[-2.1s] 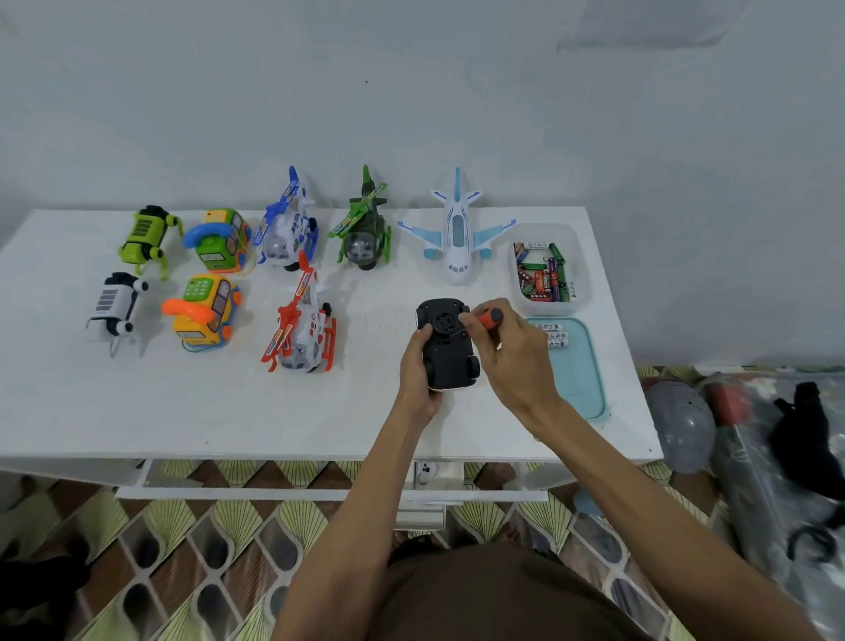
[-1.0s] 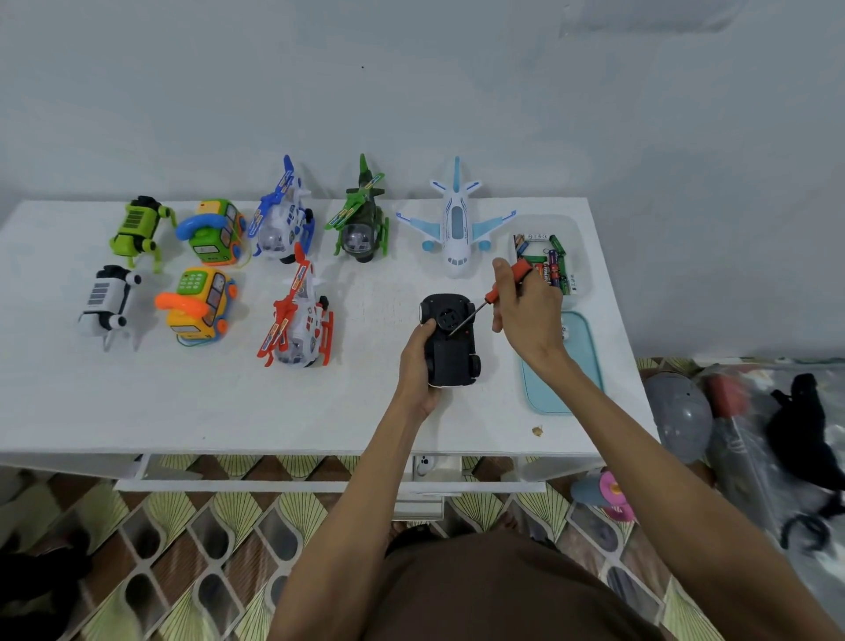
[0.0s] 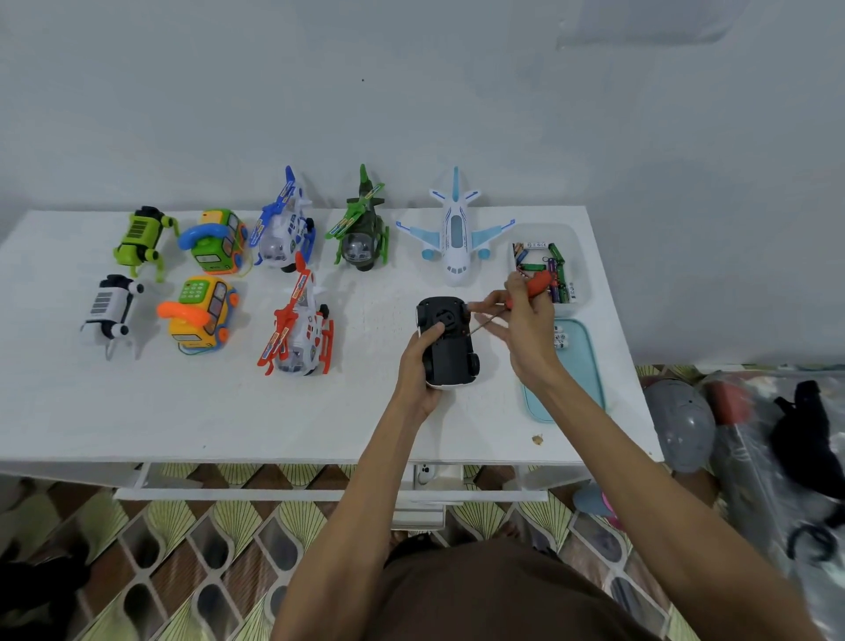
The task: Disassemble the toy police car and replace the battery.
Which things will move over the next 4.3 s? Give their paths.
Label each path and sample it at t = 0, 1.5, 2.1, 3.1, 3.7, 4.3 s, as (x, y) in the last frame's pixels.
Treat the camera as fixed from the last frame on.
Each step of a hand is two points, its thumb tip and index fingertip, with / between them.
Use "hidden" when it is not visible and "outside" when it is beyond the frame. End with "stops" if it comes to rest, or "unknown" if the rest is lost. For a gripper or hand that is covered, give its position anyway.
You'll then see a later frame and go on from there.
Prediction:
white toy police car with black underside: (446, 342) (424, 341) (416, 323) (416, 328) (412, 323) (411, 323)
red-handled screwdriver: (510, 301) (500, 314) (472, 306) (454, 278) (442, 302) (446, 333)
black battery cover: (450, 361) (469, 343) stops
white AA battery: hidden (435, 360) (426, 342) (426, 347) (425, 337) (425, 335)
white AA battery: hidden (424, 362) (416, 343) (416, 349) (414, 340) (414, 341)
white AA battery: hidden (415, 362) (407, 343) stops
left hand: (449, 328)/(450, 326) (413, 325)/(430, 328) (403, 308)/(418, 309) (404, 313)/(429, 314) (397, 309)/(426, 308) (399, 308)/(422, 313)
right hand: (509, 277)/(504, 293) (485, 307)/(497, 323) (470, 299)/(473, 304) (448, 261)/(452, 276) (434, 301)/(441, 305) (437, 330)/(441, 332)

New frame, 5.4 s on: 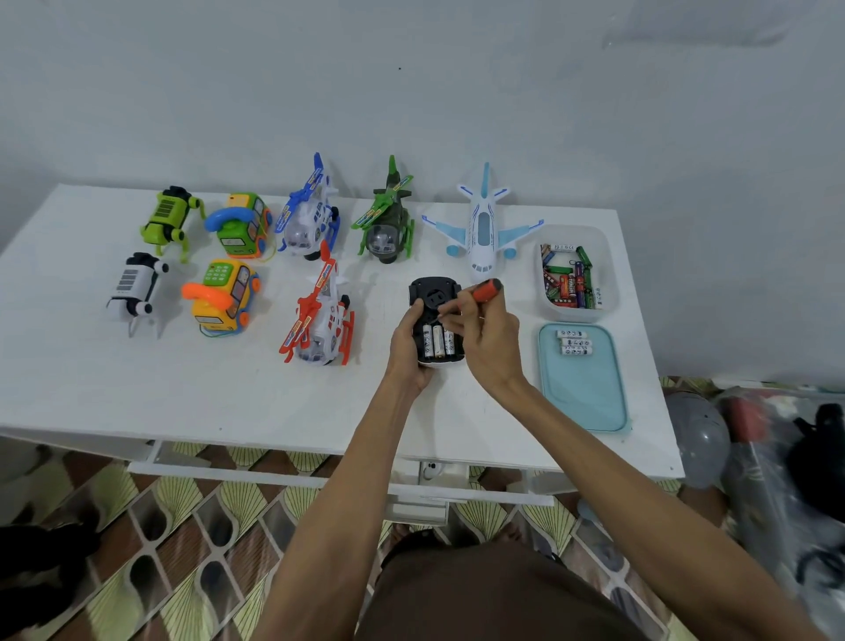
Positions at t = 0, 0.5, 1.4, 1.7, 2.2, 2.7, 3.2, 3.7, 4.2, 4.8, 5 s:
white toy police car with black underside: (437, 321) (441, 324) (433, 323) (435, 323) (437, 323) (436, 321) (446, 322) (457, 328) stops
red-handled screwdriver: (471, 299) (457, 275) (487, 320) (512, 323) (517, 330) (526, 341) stops
white AA battery: (449, 340) (450, 343) (444, 340) (445, 342) (448, 340) (451, 338) (518, 336) (573, 335) (574, 328) stops
white AA battery: (438, 341) (440, 344) (434, 342) (435, 344) (438, 342) (438, 341) (448, 341) (457, 349) stops
white AA battery: (428, 341) (429, 344) (423, 341) (424, 343) (427, 341) (428, 339) (437, 339) (445, 346) stops
left hand: (425, 306)/(447, 310) (429, 308)/(447, 312) (424, 308)/(444, 309) (425, 308)/(445, 311) (426, 307)/(448, 311) (426, 308)/(448, 311) (436, 307)/(455, 309) (447, 315)/(468, 318) stops
right hand: (465, 295)/(464, 302) (452, 260)/(459, 273) (482, 320)/(492, 330) (511, 323)/(519, 322) (475, 311)/(474, 303) (452, 331)/(457, 321) (536, 327)/(546, 319) (581, 362)/(573, 353) (586, 357)/(586, 348) (548, 348)/(547, 341) (490, 345)/(490, 344)

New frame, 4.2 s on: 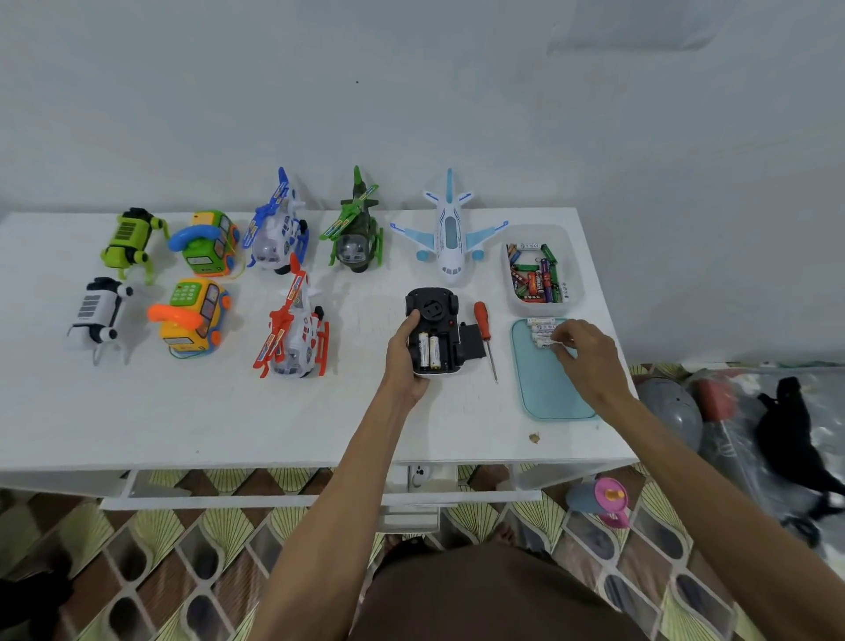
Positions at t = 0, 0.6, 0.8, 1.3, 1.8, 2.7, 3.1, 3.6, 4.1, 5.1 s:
white toy police car with black underside: (433, 330) (435, 331) (434, 331) (435, 333) (435, 333) (436, 333) (433, 332) (434, 334) (433, 334) (415, 324)
white AA battery: (434, 352) (435, 352) (435, 353) (438, 349) (520, 325) (537, 322) (545, 321) hidden hidden hidden
white AA battery: (424, 350) (424, 351) (425, 350) (428, 353) (427, 353) (427, 352) (427, 351) (535, 303) (547, 322) hidden
left hand: (423, 318)/(442, 320) (422, 317)/(442, 320) (422, 318)/(445, 321) (426, 319)/(442, 320) (425, 317)/(440, 320) (423, 318)/(441, 320) (424, 319)/(444, 323) (420, 318)/(441, 319) (420, 320)/(444, 319) (400, 311)/(420, 310)
right hand: (558, 349)/(557, 341) (520, 343)/(518, 336) (464, 344)/(464, 343) (433, 350)/(448, 358) (498, 320)/(502, 326) (509, 321)/(505, 321) (431, 345)/(426, 327) (525, 303)/(528, 296) (581, 318)/(576, 323) (518, 290)/(511, 289)

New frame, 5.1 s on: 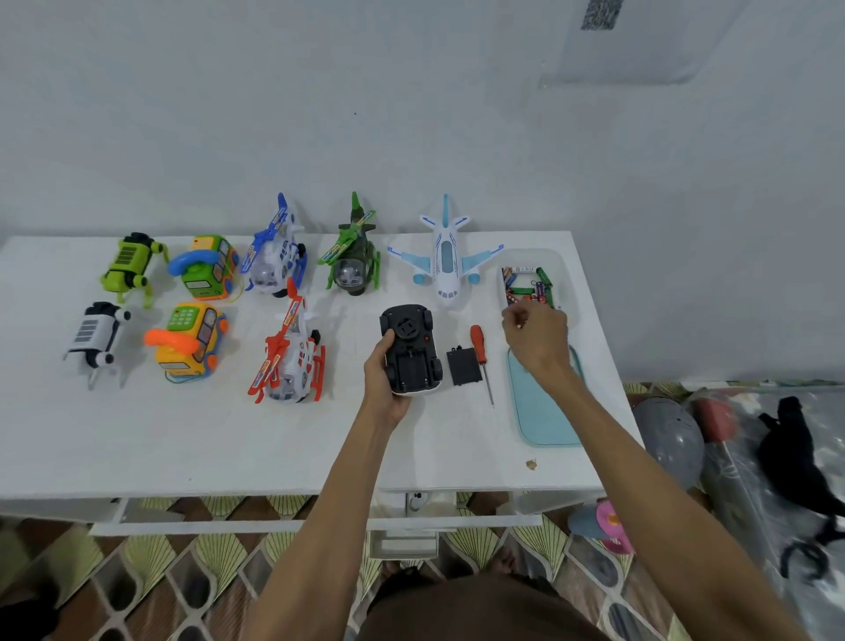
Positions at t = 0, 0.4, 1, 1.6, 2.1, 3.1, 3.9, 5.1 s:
white toy police car with black underside: (411, 349) (444, 326) (444, 331) (439, 325) (431, 323) (427, 326) (429, 322) (421, 324)
black and red AA battery: hidden hidden (521, 294) (454, 331) (442, 339) (438, 342) hidden (434, 340)
left hand: (396, 336)/(416, 334) (431, 312)/(449, 311) (431, 318)/(453, 316) (427, 310)/(447, 310) (417, 307)/(435, 310) (413, 311)/(435, 310) (416, 307)/(441, 313) (405, 311)/(430, 307)
right hand: (513, 314)/(506, 314) (548, 303)/(538, 296) (531, 306)/(530, 296) (455, 328)/(458, 318) (461, 320)/(459, 325) (526, 274)/(523, 267) (438, 350)/(434, 340) (547, 318)/(529, 310)

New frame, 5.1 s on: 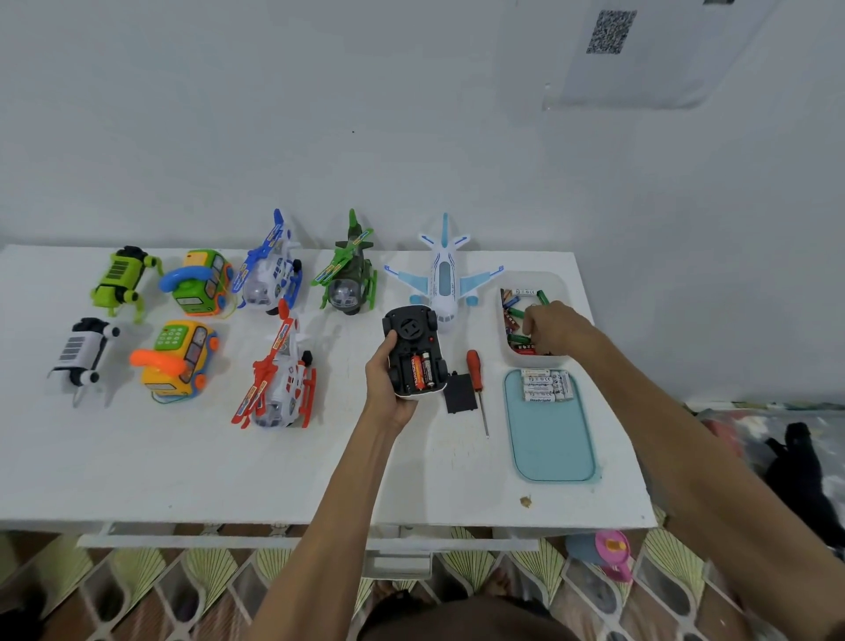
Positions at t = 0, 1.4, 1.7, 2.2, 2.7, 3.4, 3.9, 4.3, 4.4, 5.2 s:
white toy police car with black underside: (415, 350) (415, 361) (419, 358) (418, 353) (416, 356) (398, 369) (393, 371) (403, 370) stops
black battery cover: (459, 393) (459, 393) (459, 393) (459, 393) (459, 393) (450, 391) (456, 372) (406, 383) (405, 387) (403, 394)
black and red AA battery: (428, 367) (428, 379) (432, 376) (430, 374) (428, 373) (410, 390) (407, 389) hidden hidden hidden
orange-red AA battery: (417, 371) (418, 383) (422, 378) (420, 377) (417, 376) (399, 391) (396, 390) (405, 406) (405, 410) hidden
red AA battery: hidden (519, 329) (462, 328) (414, 382) (406, 378) (389, 393) (385, 392) (394, 407) (394, 410) hidden
left hand: (398, 337)/(425, 332) (399, 347)/(425, 342) (404, 343)/(430, 340) (407, 342)/(434, 341) (409, 349)/(422, 340) (375, 359)/(400, 350) (374, 365)/(394, 355) (384, 360)/(406, 353) (383, 361)/(406, 354) (386, 366)/(411, 360)
right hand: (547, 345)/(528, 336) (511, 334)/(516, 336) (465, 312)/(474, 312) (417, 367)/(417, 362) (486, 350)/(473, 343) (458, 403)/(457, 380) (464, 364)/(456, 355) (418, 365)/(405, 354) (416, 369)/(401, 359) (412, 395)/(403, 376)

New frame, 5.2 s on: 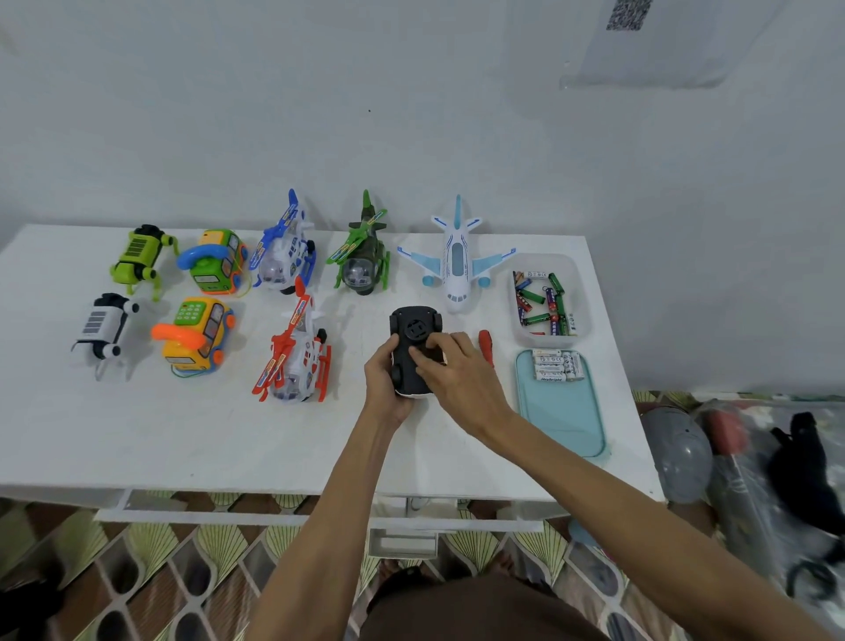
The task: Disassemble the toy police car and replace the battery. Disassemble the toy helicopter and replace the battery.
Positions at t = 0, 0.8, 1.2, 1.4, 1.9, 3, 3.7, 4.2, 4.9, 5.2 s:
white toy police car with black underside: (417, 350) (431, 345) (435, 324) (431, 329) (426, 353) (424, 363) stops
green toy helicopter: (362, 252) (362, 252) (362, 252) (362, 252) (362, 252) (362, 252) (362, 252) (357, 252) (398, 243) (416, 269)
left hand: (400, 343)/(425, 337) (416, 338)/(431, 325) (414, 323)/(399, 310) (414, 330)/(415, 317) (407, 331)/(404, 323) (413, 369)/(401, 342) (348, 203)/(352, 206) (376, 246)/(350, 249) (378, 242)/(408, 251) (395, 278)/(433, 291)
right hand: (427, 371)/(417, 352) (425, 329)/(454, 310) (435, 318)/(440, 311) (445, 325)/(432, 325) (446, 327)/(443, 328) (429, 368)/(443, 382) (385, 247)/(387, 250) (376, 261)/(379, 256) (443, 248)/(458, 195) (454, 261)/(459, 203)

